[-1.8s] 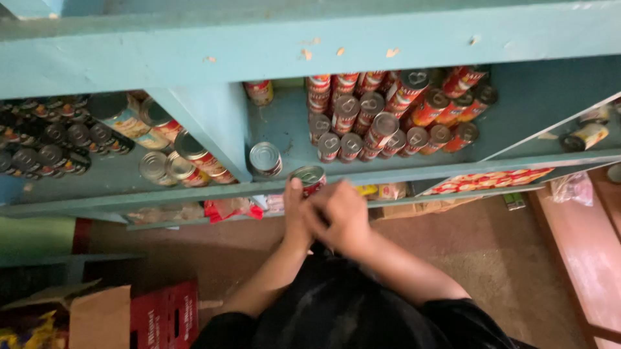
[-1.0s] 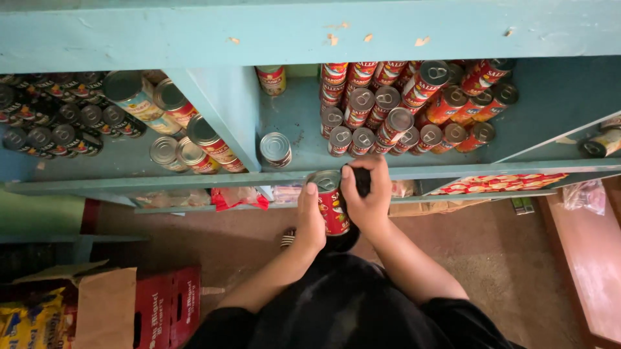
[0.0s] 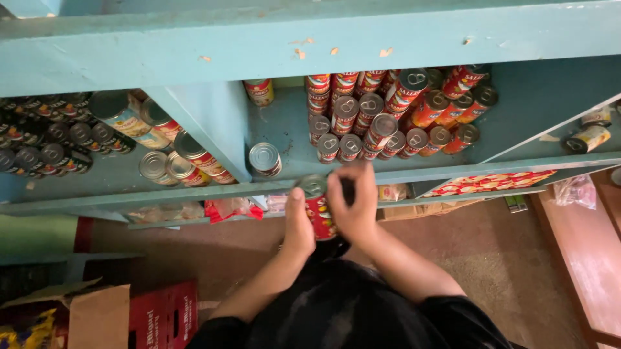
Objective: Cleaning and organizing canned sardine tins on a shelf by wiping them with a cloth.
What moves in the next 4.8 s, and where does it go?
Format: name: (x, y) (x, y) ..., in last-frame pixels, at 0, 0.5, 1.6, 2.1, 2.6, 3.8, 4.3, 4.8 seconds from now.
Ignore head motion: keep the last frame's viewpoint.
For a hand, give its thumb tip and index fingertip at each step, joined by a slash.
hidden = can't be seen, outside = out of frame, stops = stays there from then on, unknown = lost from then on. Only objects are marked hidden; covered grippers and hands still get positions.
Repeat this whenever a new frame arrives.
red Sallenas sardine can: (317, 207) (305, 190) (314, 194) (328, 209) (313, 192) (337, 219) (313, 193) (333, 216)
black cloth: (345, 197) (330, 213) (338, 215) (357, 195) (342, 218) (366, 190) (341, 214) (360, 187)
left hand: (307, 182)/(317, 175) (295, 181)/(284, 166) (307, 188)/(306, 174) (353, 219)/(329, 184) (312, 191)/(299, 169) (323, 205)/(337, 184) (323, 186)/(307, 173) (344, 206)/(326, 182)
right hand: (332, 177)/(335, 174) (300, 224)/(307, 224) (321, 199)/(329, 199) (355, 176)/(358, 172) (331, 199)/(337, 195) (366, 170)/(367, 168) (332, 197)/(338, 194) (358, 171)/(359, 169)

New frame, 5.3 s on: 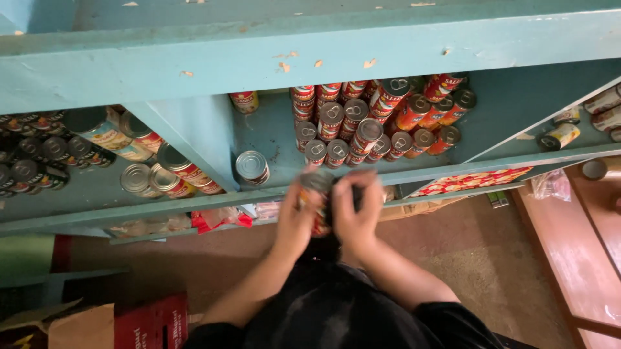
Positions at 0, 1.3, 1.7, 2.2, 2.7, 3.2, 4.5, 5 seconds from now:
red Sallenas sardine can: (315, 202) (318, 207) (328, 215) (316, 209) (301, 195) (326, 227) (307, 198) (301, 211)
black cloth: (349, 202) (346, 198) (356, 194) (347, 209) (319, 225) (347, 199) (317, 236) (324, 222)
left hand: (324, 192)/(318, 173) (344, 227)/(305, 185) (333, 207)/(331, 190) (323, 194)/(317, 184) (308, 187)/(296, 177) (326, 212)/(318, 196) (286, 187)/(296, 175) (287, 194)/(290, 174)
right hand: (342, 180)/(343, 182) (350, 177)/(351, 176) (359, 173)/(362, 172) (341, 191)/(343, 191) (301, 213)/(310, 206) (334, 185)/(340, 177) (296, 226)/(305, 219) (304, 211)/(310, 207)

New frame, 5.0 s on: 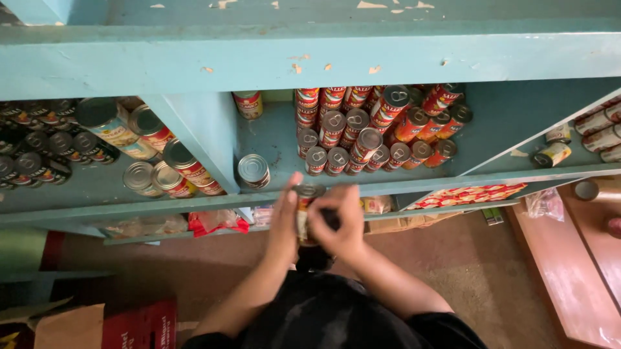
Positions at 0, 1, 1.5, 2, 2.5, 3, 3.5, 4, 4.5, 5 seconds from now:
red Sallenas sardine can: (306, 210) (308, 195) (316, 196) (331, 220) (318, 201) (332, 230) (328, 223) (316, 200) (325, 226) (325, 221)
black cloth: (328, 221) (323, 229) (326, 228) (359, 209) (332, 240) (358, 226) (356, 212) (324, 240) (349, 223) (348, 201)
left hand: (293, 193)/(296, 174) (307, 197)/(296, 180) (304, 199)/(311, 186) (325, 213)/(329, 192) (307, 196)/(315, 178) (328, 211)/(338, 193) (325, 203)/(328, 190) (315, 198)/(317, 182) (321, 203)/(323, 185) (319, 198)/(322, 195)
right hand: (309, 210)/(315, 205) (303, 218)/(313, 214) (307, 214)/(317, 211) (348, 197)/(354, 193) (313, 237)/(323, 227) (338, 213)/(343, 211) (348, 199)/(351, 194) (307, 236)/(313, 224) (329, 211)/(334, 210) (341, 187)/(344, 182)

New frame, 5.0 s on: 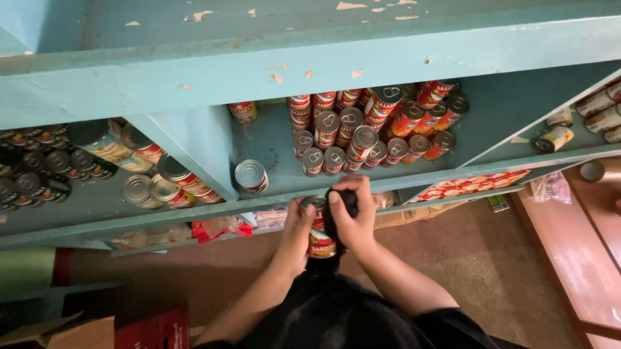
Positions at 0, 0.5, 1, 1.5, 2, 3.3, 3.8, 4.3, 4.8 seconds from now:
red Sallenas sardine can: (319, 229) (305, 215) (308, 223) (315, 226) (305, 204) (326, 235) (312, 216) (321, 235) (315, 228)
black cloth: (341, 208) (320, 243) (333, 225) (339, 210) (315, 245) (351, 205) (328, 249) (347, 220) (338, 230)
left hand: (312, 206)/(315, 202) (287, 208)/(291, 188) (304, 201)/(312, 192) (302, 202)/(314, 199) (303, 200)/(296, 188) (326, 219)/(326, 206) (315, 215)/(310, 186) (316, 217)/(324, 197) (326, 219)/(314, 198)
right hand: (333, 195)/(335, 189) (304, 238)/(308, 231) (315, 217)/(319, 214) (336, 194)/(338, 193) (295, 238)/(302, 231) (352, 191)/(354, 189) (311, 242)/(321, 239) (341, 202)/(341, 202) (339, 213)/(340, 212)

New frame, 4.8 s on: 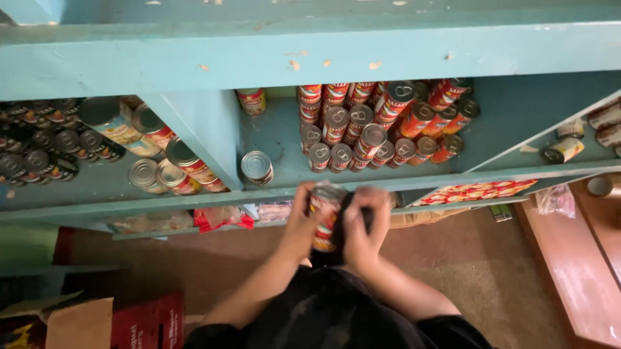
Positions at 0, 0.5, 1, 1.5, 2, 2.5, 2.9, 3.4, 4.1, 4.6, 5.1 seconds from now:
red Sallenas sardine can: (325, 217) (313, 189) (292, 210) (254, 222) (252, 224) (269, 217) (268, 189) (275, 198) (267, 198) (267, 210) (267, 203)
black cloth: (349, 221) (328, 223) (320, 200) (269, 234) (271, 234) (298, 222) (305, 228) (289, 231) (279, 235) (290, 221) (281, 236)
left hand: (336, 209)/(325, 187) (313, 190)/(306, 167) (285, 198)/(285, 170) (254, 207)/(250, 193) (251, 217)/(249, 196) (239, 211)/(254, 178) (245, 185)/(275, 170) (261, 189)/(286, 184) (259, 192)/(278, 189) (256, 203)/(272, 199) (254, 195)/(273, 195)
right hand: (351, 203)/(352, 202) (320, 201)/(328, 203) (319, 179)/(322, 171) (251, 221)/(256, 217) (261, 218)/(268, 212) (302, 192)/(304, 187) (346, 201)/(344, 199) (285, 211)/(288, 214) (276, 214)/(278, 217) (299, 203)/(299, 199) (269, 224)/(272, 229)

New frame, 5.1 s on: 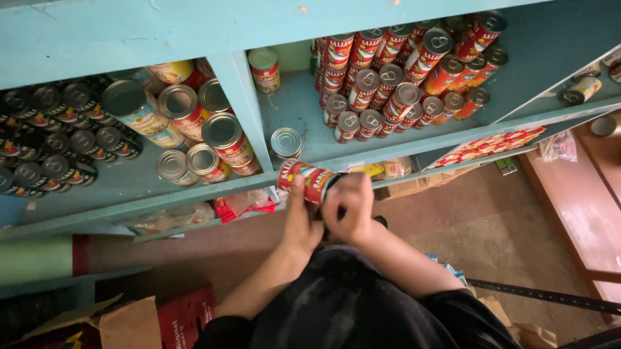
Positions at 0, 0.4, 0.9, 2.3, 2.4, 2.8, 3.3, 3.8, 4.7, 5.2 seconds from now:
red Sallenas sardine can: (308, 182) (307, 191) (289, 192) outside outside outside outside outside outside outside
black cloth: (338, 208) (341, 207) (333, 176) (413, 78) (413, 78) (413, 78) (413, 78) hidden hidden hidden
left hand: (296, 175)/(310, 174) (300, 185)/(305, 179) (278, 195)/(283, 168) outside outside outside outside outside outside outside
right hand: (330, 196)/(330, 202) (352, 177)/(350, 175) (340, 135)/(348, 130) outside outside outside outside outside outside outside

